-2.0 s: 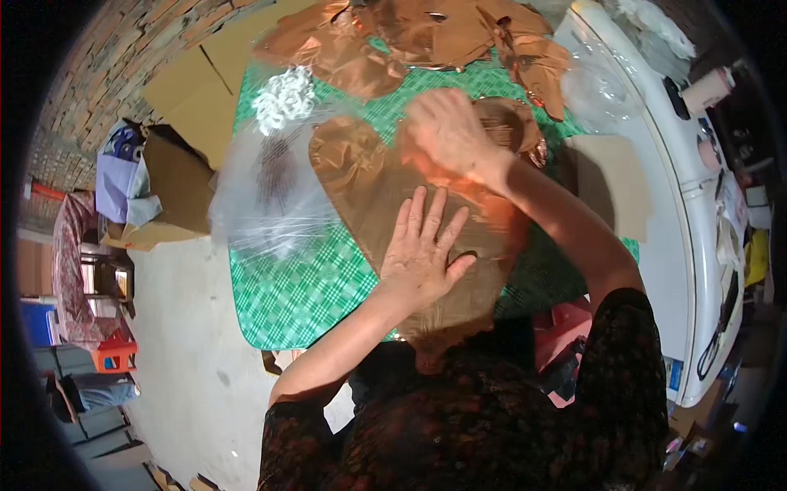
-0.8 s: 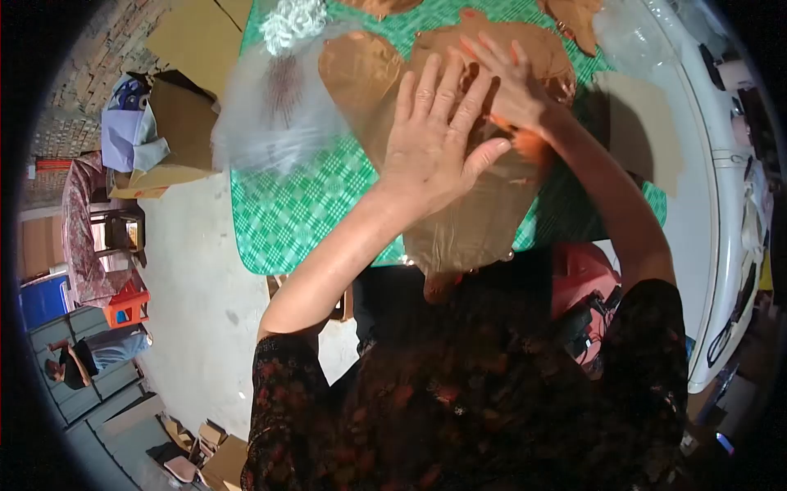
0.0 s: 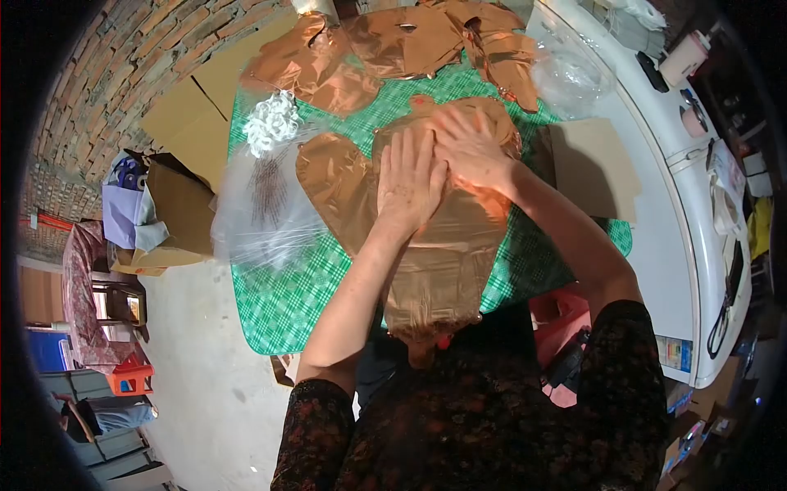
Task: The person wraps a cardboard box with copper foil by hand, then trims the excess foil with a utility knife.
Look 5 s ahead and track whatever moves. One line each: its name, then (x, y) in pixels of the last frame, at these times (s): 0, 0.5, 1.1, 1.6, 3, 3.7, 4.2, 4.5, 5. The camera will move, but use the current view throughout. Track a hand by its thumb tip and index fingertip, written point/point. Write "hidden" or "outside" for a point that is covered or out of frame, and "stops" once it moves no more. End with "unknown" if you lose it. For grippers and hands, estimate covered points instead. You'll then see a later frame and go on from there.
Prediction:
left hand: (442, 166)/(426, 131) (450, 173)/(434, 138) (451, 173)/(435, 138) (451, 173)/(431, 147) (450, 171)/(425, 141) (448, 137)/(438, 102) (436, 156)/(425, 126) stops
right hand: (440, 153)/(430, 125) (466, 111)/(468, 94) (436, 97)/(451, 102) (474, 119)/(466, 103) (455, 158)/(442, 123) (456, 156)/(446, 133) (456, 151)/(443, 125) (471, 177)/(463, 164) (452, 133)/(440, 122)

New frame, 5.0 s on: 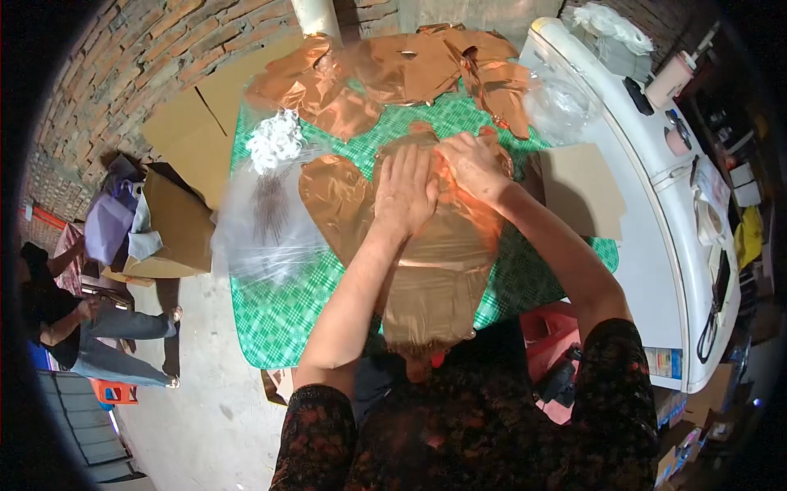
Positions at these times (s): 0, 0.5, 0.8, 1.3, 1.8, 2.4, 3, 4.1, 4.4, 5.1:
right hand: (449, 159)/(438, 148) (492, 148)/(491, 137) (490, 148)/(492, 142) (447, 122)/(446, 114) (480, 168)/(485, 143) (452, 210)/(452, 179) (447, 214)/(447, 183) (443, 218)/(446, 184) (442, 218)/(443, 181) (450, 222)/(449, 185)

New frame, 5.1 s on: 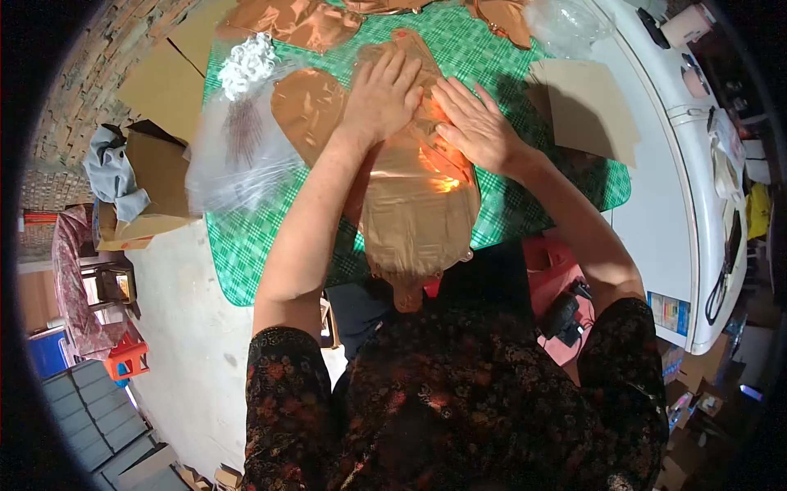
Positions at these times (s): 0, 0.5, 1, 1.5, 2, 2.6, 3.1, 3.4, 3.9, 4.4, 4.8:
left hand: (418, 89)/(415, 58) (416, 88)/(412, 57) (418, 85)/(410, 53) (417, 84)/(407, 47) (412, 81)/(405, 51) (411, 76)/(405, 51) (459, 142)/(460, 101) stops
right hand: (441, 128)/(439, 88) (467, 194)/(468, 145) (464, 190)/(480, 158) (466, 186)/(468, 168) (463, 192)/(463, 174) (461, 192)/(462, 174) (460, 194)/(461, 174) (459, 206)/(462, 194) (471, 200)/(470, 164) (461, 126)/(451, 111) (433, 78)/(420, 68)

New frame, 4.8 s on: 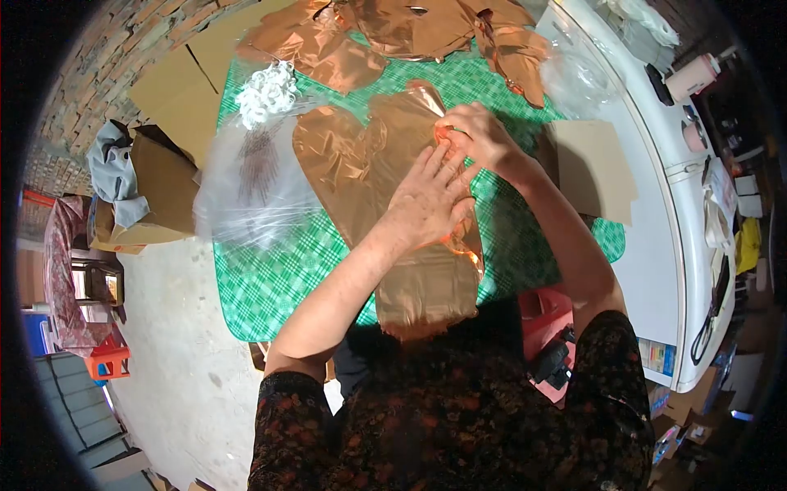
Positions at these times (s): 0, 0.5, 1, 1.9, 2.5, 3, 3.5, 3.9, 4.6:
left hand: (471, 202)/(475, 162) (471, 202)/(478, 160) (470, 202)/(477, 163) (480, 207)/(478, 153) (461, 174)/(473, 143) (446, 175)/(458, 151) (445, 173)/(457, 150) (452, 173)/(457, 145) (343, 156)/(336, 139)
right hand: (452, 135)/(441, 124) (441, 100)/(440, 88) (430, 95)/(434, 85) (490, 197)/(486, 186) (479, 207)/(474, 191) (477, 215)/(474, 202) (466, 246)/(465, 232) (446, 133)/(448, 115) (433, 136)/(435, 118)

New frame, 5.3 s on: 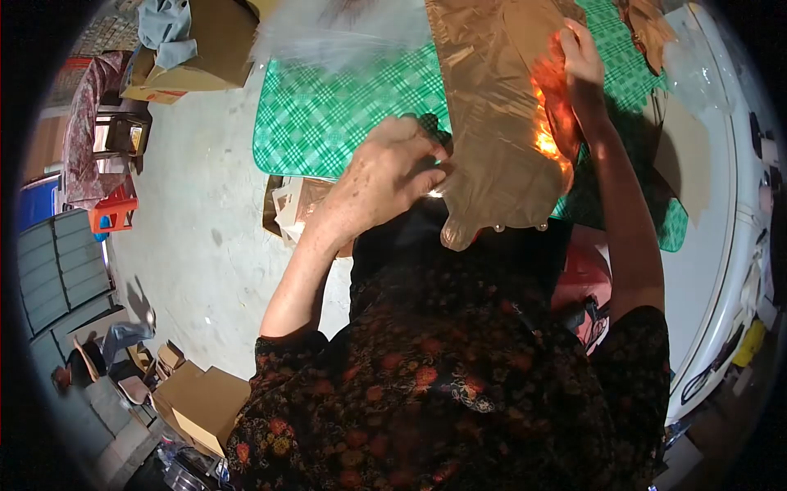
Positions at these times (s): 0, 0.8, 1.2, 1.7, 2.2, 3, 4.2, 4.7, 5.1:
copper foil balloon with three lobes: (502, 98) (503, 98) (504, 98) (507, 91) (507, 93) (507, 91) (518, 84) stops
left hand: (437, 174)/(438, 157) (442, 188)/(454, 155) (430, 173)/(450, 149) (432, 182)/(450, 155) (457, 201)/(454, 161) (464, 193)/(463, 174) (458, 182)/(456, 167) (456, 185)/(459, 168) (458, 186)/(467, 157)
right hand: (563, 32)/(561, 21) (563, 33)/(567, 21) (490, 236)/(470, 188) (499, 205)/(499, 175) (510, 204)/(508, 169) (507, 196)/(505, 168) (516, 207)/(511, 173) (512, 218)/(519, 173) (515, 232)/(523, 160)

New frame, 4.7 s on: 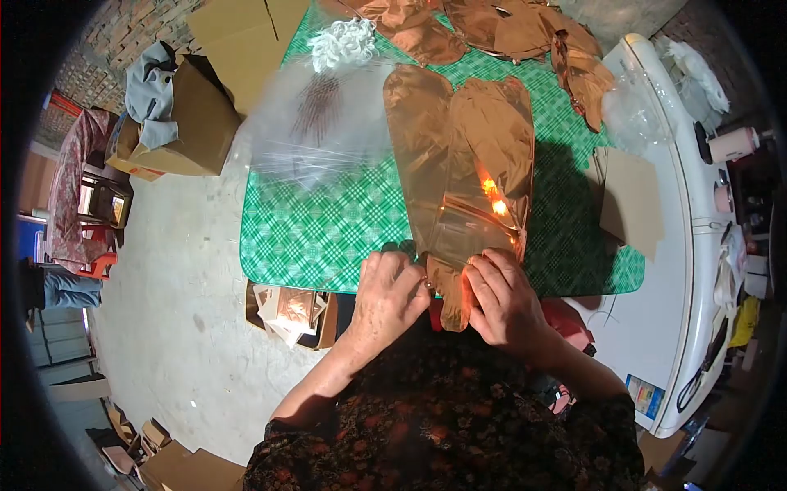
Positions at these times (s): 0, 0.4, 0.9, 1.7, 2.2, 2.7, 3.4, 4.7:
left hand: (419, 287)/(420, 273) (421, 287)/(426, 263) (421, 290)/(431, 257) stops
right hand: (471, 306)/(473, 269) (474, 320)/(473, 261) (463, 138)/(454, 114) (472, 137)/(471, 113) (472, 136)/(463, 108) (473, 137)/(465, 111) (476, 134)/(472, 110) (474, 149)/(476, 117)

